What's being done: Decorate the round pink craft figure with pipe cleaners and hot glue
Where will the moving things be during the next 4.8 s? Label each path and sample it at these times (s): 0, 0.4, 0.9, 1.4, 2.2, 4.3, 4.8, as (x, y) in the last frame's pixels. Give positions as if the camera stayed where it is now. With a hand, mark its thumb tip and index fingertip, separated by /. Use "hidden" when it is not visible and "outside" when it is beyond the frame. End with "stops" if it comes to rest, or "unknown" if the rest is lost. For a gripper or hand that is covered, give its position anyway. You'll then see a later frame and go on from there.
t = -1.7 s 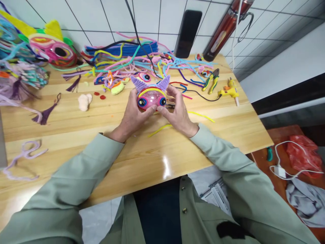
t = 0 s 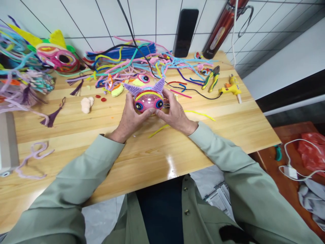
round pink craft figure with purple ears: (149, 102) (149, 101) (148, 102) (141, 100) (146, 102) stops
short hot-pink pipe cleaner: (183, 95) (183, 95) (183, 95) (183, 95) (173, 87) (149, 95) (149, 95)
left hand: (155, 111)/(140, 94) (155, 111)/(141, 93) (155, 110)/(139, 91) (146, 105)/(131, 93) (153, 109)/(141, 92) (139, 97)/(141, 89) (140, 98)/(140, 90)
right hand: (150, 112)/(156, 87) (150, 112)/(156, 87) (151, 110)/(155, 86) (196, 85)/(190, 84) (182, 87)/(179, 89) (162, 95)/(161, 97) (161, 96)/(159, 100)

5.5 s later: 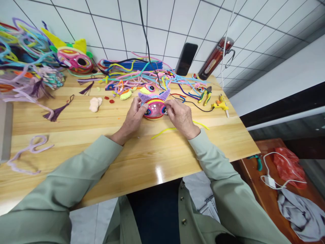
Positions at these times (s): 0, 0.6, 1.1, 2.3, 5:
short hot-pink pipe cleaner: (156, 102) (156, 101) (201, 77) (181, 102) (180, 126)
yellow hot glue gun: (221, 105) (221, 105) (221, 105) (221, 105) (231, 92)
right hand: (167, 105)/(161, 106) (167, 104)/(161, 104) (199, 90)/(195, 89) (192, 105)/(186, 107) (229, 88)/(233, 95)

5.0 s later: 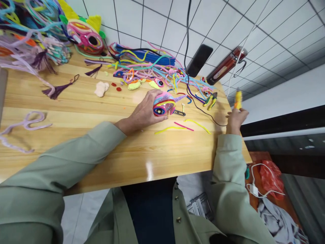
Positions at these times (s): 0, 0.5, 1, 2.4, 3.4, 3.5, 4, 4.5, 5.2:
yellow hot glue gun: (238, 101) (248, 96) (195, 91) (181, 100) stops
left hand: (164, 117)/(163, 92) (164, 115)/(161, 90) (164, 112)/(159, 87) (166, 113)/(163, 89) stops
right hand: (237, 97)/(239, 105) (226, 101)/(230, 99) (200, 104)/(193, 101) (180, 112)/(177, 107) stops

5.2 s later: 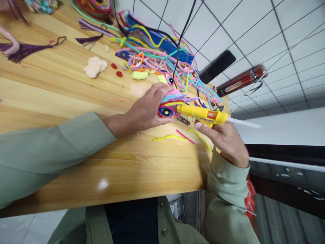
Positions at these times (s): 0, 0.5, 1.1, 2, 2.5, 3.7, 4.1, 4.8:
right hand: (190, 124)/(186, 115) (191, 124)/(187, 116) (190, 124)/(188, 116) (191, 124)/(187, 118) (194, 123)/(193, 122) (193, 122)/(193, 119) (194, 123)/(194, 120) (192, 123)/(195, 122)

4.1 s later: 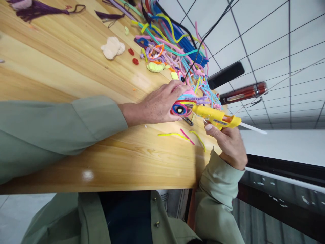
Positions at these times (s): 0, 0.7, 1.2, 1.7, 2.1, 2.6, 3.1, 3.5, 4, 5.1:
yellow hot glue gun: (216, 116) (216, 116) (216, 116) (216, 116) (216, 116) (217, 116) (221, 117) (218, 116) (217, 116) (261, 126)
right hand: (202, 125)/(200, 122) (201, 125)/(201, 124) (201, 124)/(202, 125) (202, 124)/(204, 126) (202, 124)/(206, 130) (202, 124)/(207, 130) (205, 126)/(207, 126) (203, 125)/(207, 131) (201, 124)/(208, 134) (249, 132)/(234, 126)

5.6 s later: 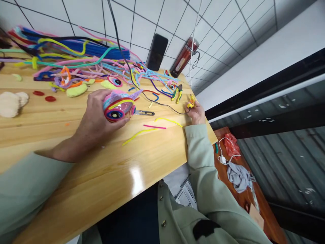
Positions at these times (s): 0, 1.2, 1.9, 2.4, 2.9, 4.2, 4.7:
short hot-pink pipe cleaner: (155, 127) (157, 121) (125, 106) (124, 106) (125, 106) (122, 100) (122, 100)
left hand: (126, 117)/(117, 93) (132, 121)/(115, 91) (131, 119)/(119, 91) (121, 114)/(119, 92) (118, 109)/(118, 93) (111, 106)/(108, 92) (110, 107)/(107, 91)
right hand: (193, 96)/(191, 98) (160, 122)/(161, 124) (135, 97)/(137, 101) (134, 97)/(136, 102) (134, 97)/(135, 102) (132, 102)/(134, 103) (132, 103)/(131, 104)

